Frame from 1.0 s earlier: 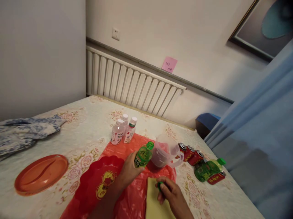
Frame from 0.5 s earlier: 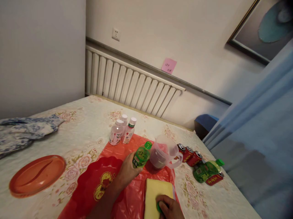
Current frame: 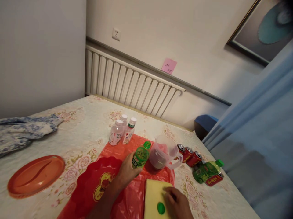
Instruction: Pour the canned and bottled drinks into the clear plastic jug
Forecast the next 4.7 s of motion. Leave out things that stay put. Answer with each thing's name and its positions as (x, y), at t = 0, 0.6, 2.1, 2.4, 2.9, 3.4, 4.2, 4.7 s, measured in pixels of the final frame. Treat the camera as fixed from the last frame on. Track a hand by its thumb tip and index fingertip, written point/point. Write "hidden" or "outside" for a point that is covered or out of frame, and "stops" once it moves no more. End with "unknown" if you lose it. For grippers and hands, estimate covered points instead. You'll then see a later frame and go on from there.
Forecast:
clear plastic jug: (162, 154) (161, 153) (176, 157) stops
right hand: (167, 192)/(165, 190) (176, 153)/(177, 160) (184, 140)/(195, 147) (183, 139)/(194, 146) (182, 137)/(195, 142) (182, 137)/(192, 142) stops

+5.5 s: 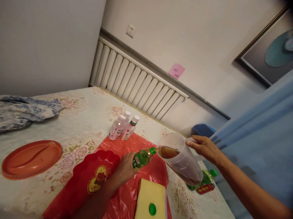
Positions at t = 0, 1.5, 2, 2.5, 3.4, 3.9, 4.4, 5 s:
clear plastic jug: (180, 159) (176, 161) (160, 149) (156, 147) stops
left hand: (136, 168)/(139, 157) (136, 167)/(138, 158) (136, 165)/(137, 155) (136, 165)/(137, 154) (137, 168)/(140, 155) (136, 171)/(140, 158) (137, 172)/(139, 159) (137, 175)/(140, 162)
right hand: (185, 141)/(192, 148) (186, 145)/(194, 153) (180, 144)/(181, 152) (170, 148)/(171, 154) (172, 153)/(170, 161) unknown

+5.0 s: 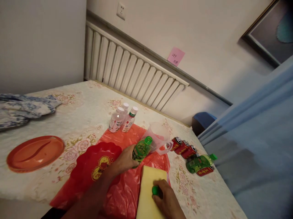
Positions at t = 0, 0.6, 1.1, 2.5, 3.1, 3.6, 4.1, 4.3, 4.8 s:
green plastic tea bottle: (141, 150) (144, 159) (143, 159) (143, 160) (166, 156) (200, 155) (195, 155) stops
green bottle cap: (156, 190) (163, 159) (160, 148) (157, 152) (163, 151) (208, 151) (204, 151) stops
left hand: (138, 163)/(141, 151) (139, 173)/(144, 161) (140, 173)/(144, 161) (140, 173)/(145, 161) (143, 176)/(151, 158) (145, 166)/(146, 155) stops
right hand: (156, 198)/(153, 185) (163, 163)/(158, 157) (161, 152)/(158, 145) (153, 163)/(156, 151) (151, 172)/(152, 157) (191, 160)/(194, 155) unknown

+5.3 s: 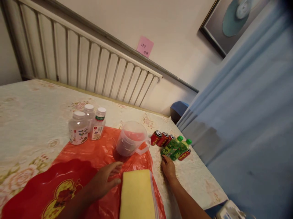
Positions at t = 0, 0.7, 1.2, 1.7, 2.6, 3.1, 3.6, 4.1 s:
clear bottle with green neck band: (98, 125) (98, 125) (98, 125) (98, 125) (98, 125) (97, 129) (96, 131) (98, 140)
white bottle cap: (102, 111) (102, 111) (102, 111) (102, 111) (102, 111) (102, 114) (102, 117) (105, 121)
left hand: (120, 178)/(123, 164) (116, 178)/(120, 164) (105, 173)/(109, 164) (96, 172)/(100, 165) (93, 172)/(98, 166) (94, 173)/(98, 165) (95, 172)/(98, 165) (87, 163)/(85, 150)
right hand: (164, 161)/(162, 155) (163, 161)/(163, 159) (135, 124)/(136, 121) (106, 113)/(102, 110) (102, 115)/(97, 108) (101, 118)/(94, 111) (101, 121)/(93, 115) (104, 126)/(99, 120)

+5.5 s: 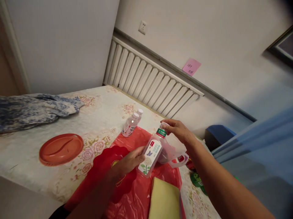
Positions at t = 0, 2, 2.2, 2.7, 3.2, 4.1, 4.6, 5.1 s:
clear plastic jug: (171, 150) (171, 150) (171, 150) (171, 150) (171, 147) (191, 153) (199, 164) (201, 165)
clear bottle with green neck band: (152, 152) hidden (149, 154) (150, 155) (150, 155) (153, 158) hidden hidden
white bottle cap: (164, 125) (168, 206) (167, 210) stops
right hand: (161, 126)/(160, 125) (164, 195)/(164, 205) (164, 202)/(165, 208) (179, 180)/(178, 179) (179, 153)/(180, 161) (210, 145)/(216, 156) (214, 150)/(219, 156) (212, 150)/(214, 154)

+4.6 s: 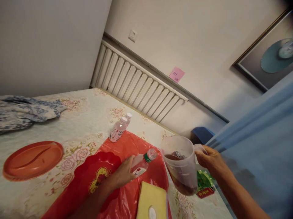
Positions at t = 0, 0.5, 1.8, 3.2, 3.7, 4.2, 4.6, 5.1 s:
right hand: (193, 150)/(198, 155) (192, 151)/(194, 154) (190, 148)/(193, 152) (189, 147)/(193, 151) (189, 147)/(194, 151) (189, 147)/(192, 151) (188, 147)/(191, 151) (189, 152)/(194, 159)

